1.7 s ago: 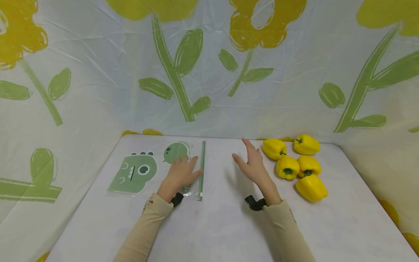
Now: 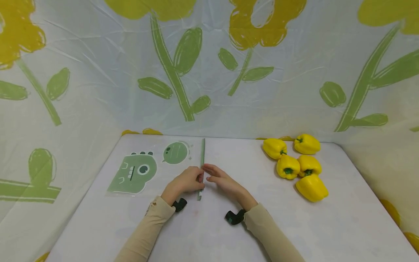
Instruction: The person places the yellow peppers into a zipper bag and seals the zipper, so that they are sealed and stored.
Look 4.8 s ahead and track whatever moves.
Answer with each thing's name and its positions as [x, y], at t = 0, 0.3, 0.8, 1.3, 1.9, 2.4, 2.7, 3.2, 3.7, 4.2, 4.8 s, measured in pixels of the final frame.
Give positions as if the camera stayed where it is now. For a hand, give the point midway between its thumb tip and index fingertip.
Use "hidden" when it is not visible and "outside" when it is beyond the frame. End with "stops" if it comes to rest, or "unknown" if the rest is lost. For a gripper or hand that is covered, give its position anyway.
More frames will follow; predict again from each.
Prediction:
yellow bell pepper: [288, 167] [288, 167] [288, 167] [288, 167] [288, 167] [288, 167] [284, 166] [275, 166] [261, 165] [260, 163] [257, 155]
left hand: [202, 185] [201, 181] [203, 185] [204, 176] stops
right hand: [206, 172] [206, 173] [209, 169] [209, 170] [224, 164] [286, 148] [288, 157] [274, 161] [261, 161] [263, 164] [259, 157]

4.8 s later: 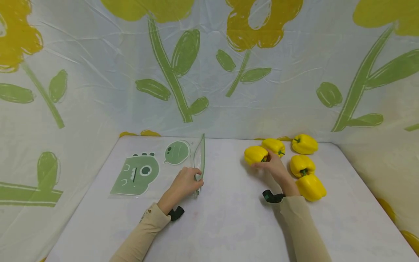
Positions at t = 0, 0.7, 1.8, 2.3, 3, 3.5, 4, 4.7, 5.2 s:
yellow bell pepper: [256, 156] [227, 135] [205, 158] [202, 156] [199, 153] [197, 152] [195, 151] [192, 150] [190, 151]
right hand: [257, 157] [227, 139] [205, 160] [201, 158] [201, 154] stops

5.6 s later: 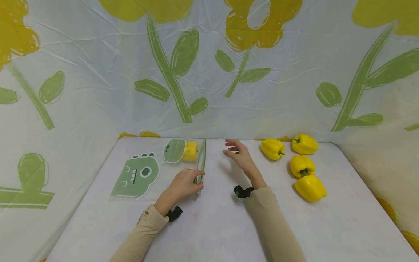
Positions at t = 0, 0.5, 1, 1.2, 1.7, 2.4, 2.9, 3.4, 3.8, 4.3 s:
yellow bell pepper: [272, 149] [272, 149] [270, 149] [270, 149] [270, 148] [263, 143] [243, 136] [216, 150] [210, 153] [206, 155]
right hand: [226, 146] [280, 138] [278, 146] [278, 147] [276, 148] [269, 143] [247, 137] [221, 150] [215, 153] [212, 156]

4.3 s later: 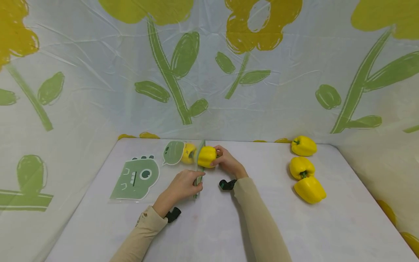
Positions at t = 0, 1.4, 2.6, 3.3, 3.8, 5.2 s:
yellow bell pepper: [206, 156] [192, 154] [189, 153] stops
yellow bell pepper: [310, 190] [310, 190] [310, 190] [310, 190] [310, 190] [295, 160]
right hand: [212, 158] [201, 154] [200, 156] [242, 150] [317, 171] [298, 161]

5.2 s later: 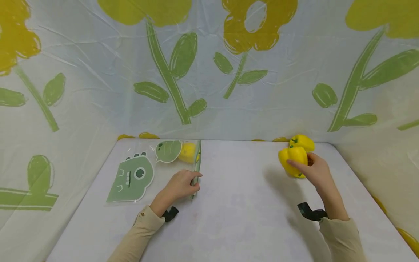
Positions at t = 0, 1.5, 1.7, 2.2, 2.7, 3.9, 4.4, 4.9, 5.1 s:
yellow bell pepper: [293, 158] [206, 161] [202, 163] [197, 165] [194, 165] [184, 164] stops
right hand: [296, 159] [210, 161] [206, 164] [202, 169] [202, 169] [201, 170] [200, 170] [216, 158] [239, 148]

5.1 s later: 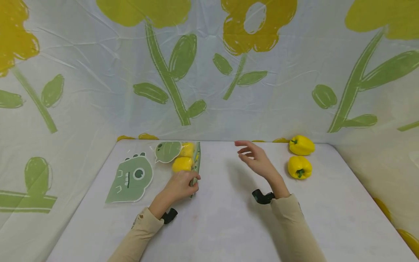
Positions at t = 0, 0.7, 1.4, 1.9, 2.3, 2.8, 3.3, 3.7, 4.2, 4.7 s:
yellow bell pepper: [300, 167] [300, 167] [297, 166] [293, 160] [263, 145] [218, 149] [206, 166] [202, 166] [200, 169] [194, 168]
right hand: [239, 149] [306, 152] [300, 165] [294, 158] [264, 144] [218, 151] [206, 167] [202, 167] [209, 168] [206, 168]

